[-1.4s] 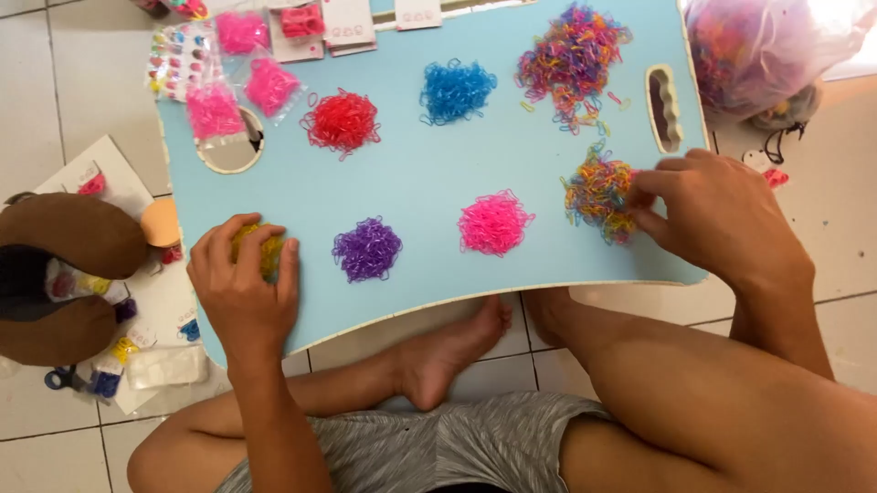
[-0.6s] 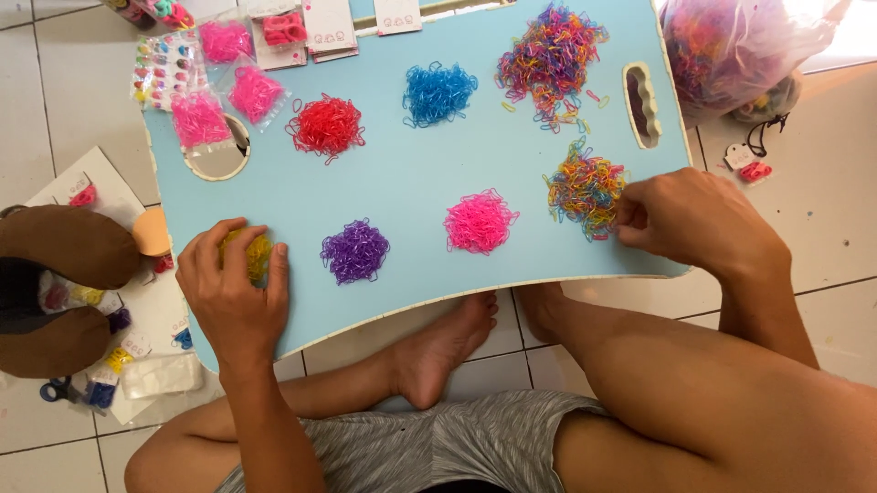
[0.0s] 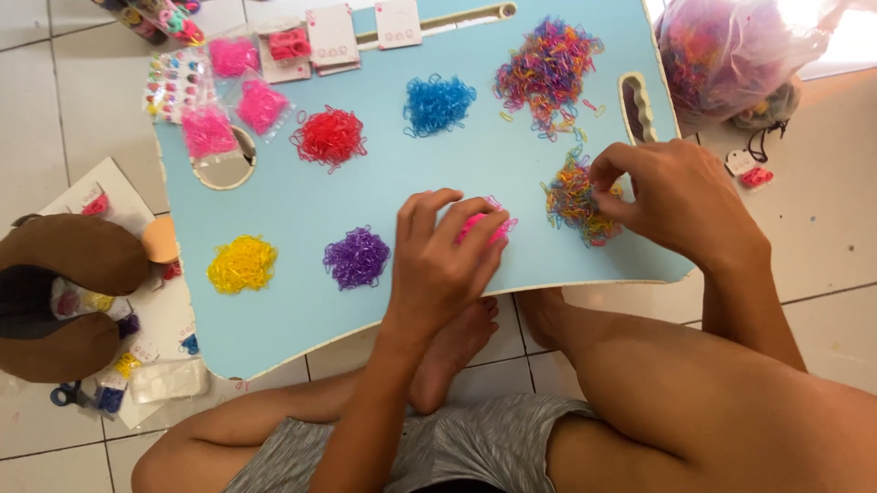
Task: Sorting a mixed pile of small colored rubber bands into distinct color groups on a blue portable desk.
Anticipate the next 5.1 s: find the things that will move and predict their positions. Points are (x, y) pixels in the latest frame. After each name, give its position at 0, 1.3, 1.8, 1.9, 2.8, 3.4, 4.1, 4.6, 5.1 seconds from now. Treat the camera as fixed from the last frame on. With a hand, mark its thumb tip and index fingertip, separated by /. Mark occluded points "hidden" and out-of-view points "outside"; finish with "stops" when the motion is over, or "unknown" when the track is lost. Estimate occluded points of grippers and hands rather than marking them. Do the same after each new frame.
blue rubber band: hidden hidden hidden hidden hidden hidden hidden (555, 169) (558, 195)
left hand: (497, 233)/(500, 213) (572, 233)/(568, 217) (581, 214)/(581, 210) (576, 211)/(572, 210) (370, 184)/(364, 167) (521, 249)/(506, 194) (516, 252)/(502, 199) (533, 227)/(520, 171) (557, 192)/(554, 191)
right hand: (607, 195)/(605, 184) (622, 222)/(621, 218) (627, 219)/(625, 218) (629, 215)/(628, 216) (625, 191)/(625, 186) (572, 182)/(571, 173) (562, 182)/(564, 180) (570, 174)/(566, 157) (567, 194)/(566, 178)

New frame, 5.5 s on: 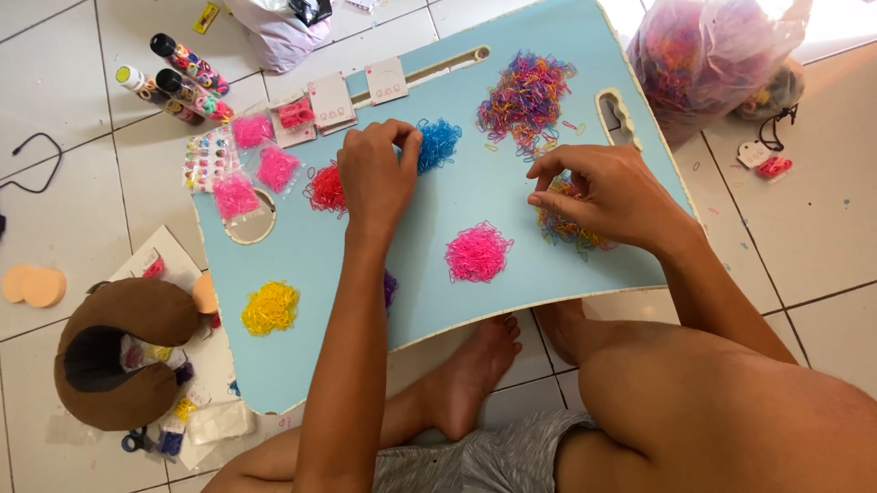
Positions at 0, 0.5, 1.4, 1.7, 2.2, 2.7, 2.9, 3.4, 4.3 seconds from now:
left hand: (415, 132)/(414, 136) (522, 260)/(503, 220) (497, 248)/(491, 234) (501, 248)/(494, 235) (500, 248)/(492, 232) (499, 248)/(492, 232) (492, 245)/(486, 231) (492, 248)/(487, 232) (510, 257)/(484, 215)
right hand: (538, 195)/(537, 187) (574, 189)/(569, 187) (614, 214)/(612, 205) (588, 169)/(582, 161) (567, 178)/(557, 172) (576, 137)/(567, 124) (592, 160)/(578, 148) (588, 213)/(585, 199) (571, 176)/(569, 166)

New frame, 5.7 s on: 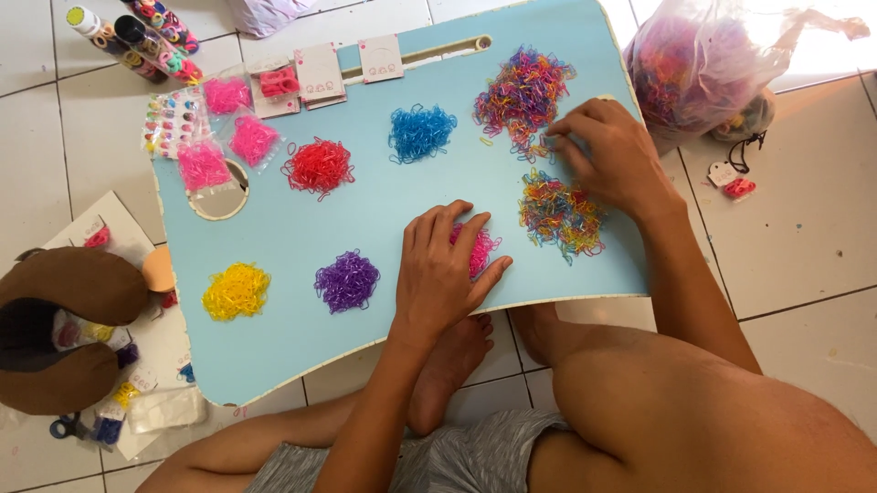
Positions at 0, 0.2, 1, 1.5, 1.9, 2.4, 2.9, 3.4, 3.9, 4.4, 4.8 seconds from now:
left hand: (506, 257)/(485, 217) (505, 256)/(485, 216) (502, 256)/(479, 216) (501, 259)/(478, 219) (501, 262)/(476, 220) (422, 226)/(423, 190) (501, 253)/(490, 215) (489, 250)/(481, 239) (493, 259)/(498, 245) (493, 263)/(490, 241) (493, 262)/(490, 238)
right hand: (561, 139)/(554, 137) (538, 151)/(529, 153) (526, 139)/(526, 133) (524, 134)/(531, 129) (523, 147)/(523, 143) (495, 200)/(492, 195) (521, 187)/(517, 183) (589, 159)/(589, 154) (564, 141)/(561, 137) (505, 138)/(503, 127) (493, 128)/(499, 125)

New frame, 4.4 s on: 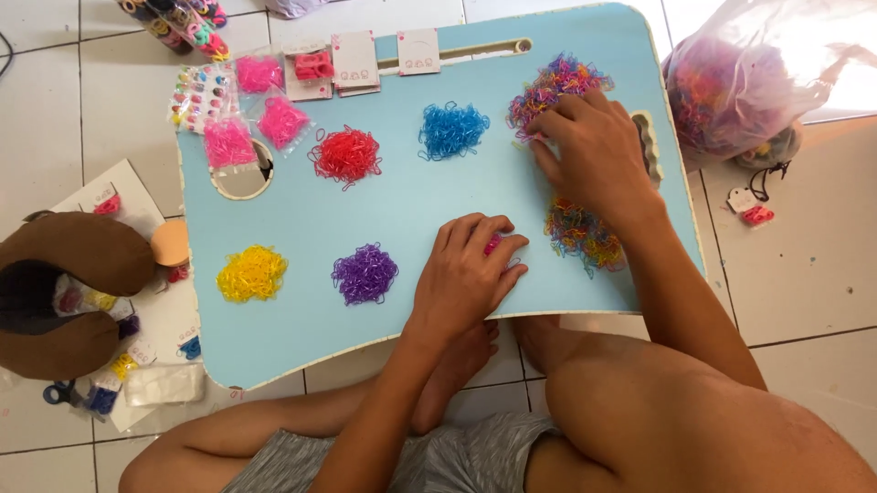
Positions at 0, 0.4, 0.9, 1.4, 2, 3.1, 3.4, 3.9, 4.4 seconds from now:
purple rubber band: hidden hidden (524, 144) (489, 222) (481, 228) hidden hidden hidden hidden
left hand: (518, 264)/(518, 241) (518, 263)/(518, 239) (517, 263)/(515, 238) (484, 229)/(488, 219) (473, 233)/(474, 229) (349, 266)/(341, 247) (350, 267)/(340, 247) (425, 263)/(421, 251) (516, 267)/(523, 247)
right hand: (540, 137)/(539, 126) (527, 126)/(534, 124) (540, 139)/(543, 142) (496, 219)/(496, 214) (500, 219)/(490, 208) (582, 251)/(578, 238) (584, 247)/(580, 238) (592, 226)/(589, 216) (596, 223)/(592, 214)

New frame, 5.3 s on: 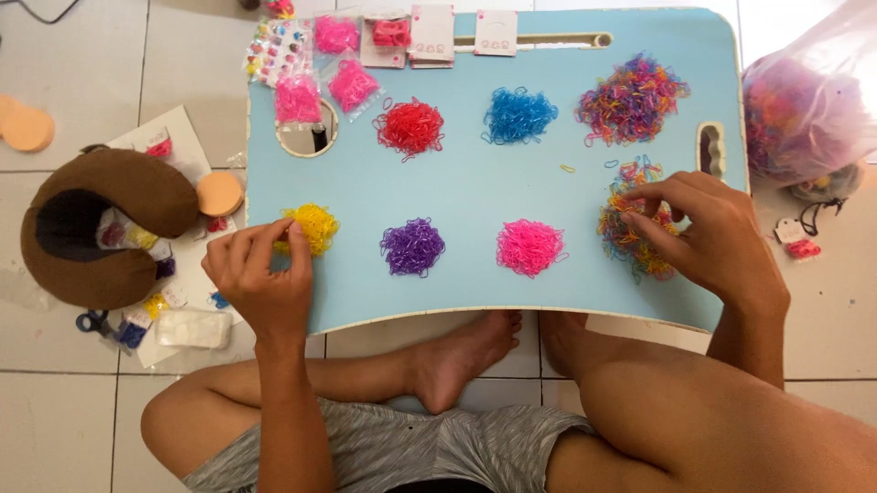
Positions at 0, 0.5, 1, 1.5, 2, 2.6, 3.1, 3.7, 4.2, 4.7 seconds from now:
blue rubber band: (611, 163) (611, 163) (611, 163) (611, 163) (611, 163) (611, 163) (611, 163) (591, 175) (576, 185) hidden
red rubber band: hidden hidden hidden hidden (599, 224) (590, 251) (390, 115) hidden hidden hidden
left hand: (292, 225)/(290, 220) (293, 226)/(292, 220) (295, 228)/(290, 221) (296, 230)/(291, 223) (314, 235)/(292, 219) (581, 253)/(585, 247) (385, 117)/(380, 113) (426, 125)/(431, 116) (568, 192)/(571, 178) (517, 128)/(519, 107)
right hand: (634, 221)/(631, 200) (637, 203)/(633, 193) (611, 238)/(605, 221) (622, 235)/(618, 221) (612, 232)/(612, 224) (599, 258)/(606, 229) (628, 192)/(630, 177) (608, 156)/(620, 157) (582, 185)/(582, 181) (639, 175)/(645, 165)

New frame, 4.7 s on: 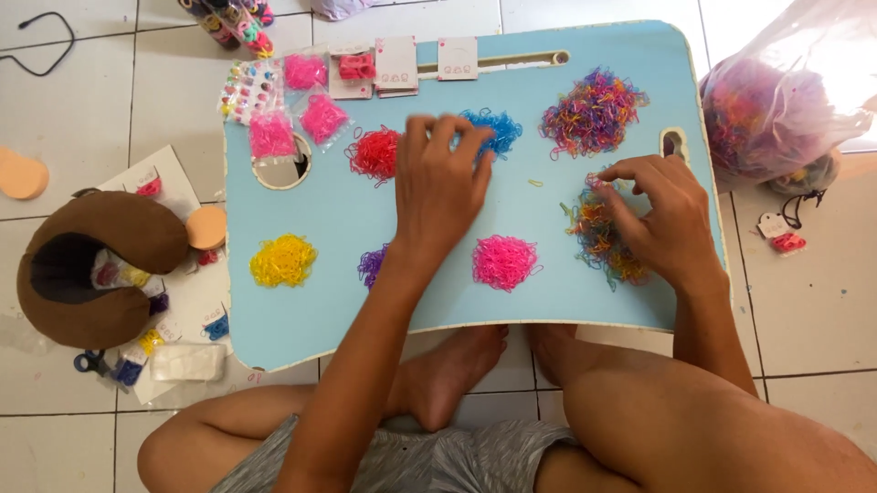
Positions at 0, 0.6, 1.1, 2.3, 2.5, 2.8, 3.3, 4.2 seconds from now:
left hand: (485, 151)/(485, 132) (533, 275)/(532, 248) (554, 274)/(534, 223) (539, 265)/(534, 233) stops
right hand: (603, 189)/(607, 179) (607, 222)/(604, 211) (636, 222)/(635, 212) (636, 189)/(618, 189) (644, 152)/(637, 149) (633, 144)/(637, 129) (627, 142)/(624, 133) (632, 163)/(606, 163)

